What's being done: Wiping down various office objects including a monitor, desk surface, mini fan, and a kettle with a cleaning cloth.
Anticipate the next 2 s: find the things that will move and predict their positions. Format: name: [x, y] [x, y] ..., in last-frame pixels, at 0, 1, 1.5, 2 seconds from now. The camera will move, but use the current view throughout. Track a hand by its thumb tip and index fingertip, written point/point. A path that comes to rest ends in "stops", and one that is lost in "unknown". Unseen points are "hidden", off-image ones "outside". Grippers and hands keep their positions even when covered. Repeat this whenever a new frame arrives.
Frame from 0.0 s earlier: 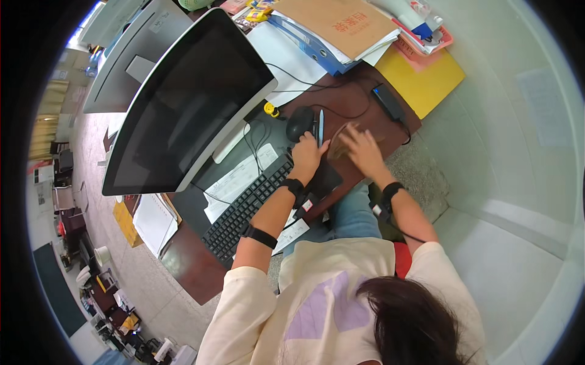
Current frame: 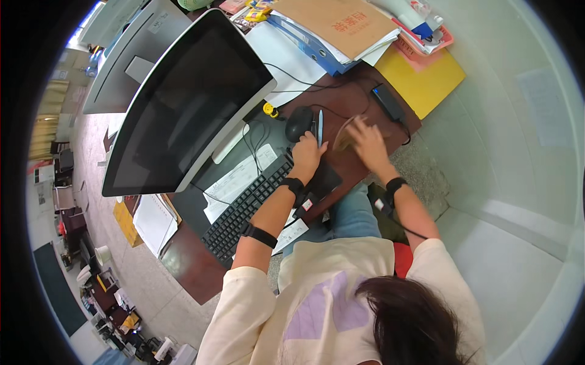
brown cleaning cloth: [347, 135] [430, 83] [383, 139] [365, 138]
black rectangular device with blue light: [388, 102] [385, 98] [355, 112] [337, 135]
left hand: [325, 139]/[309, 139] [401, 109]/[365, 93] [367, 125]/[334, 104] [350, 148]/[315, 127]
right hand: [356, 145]/[351, 127] [435, 89]/[439, 79] [394, 140]/[385, 137] [382, 132]/[367, 128]

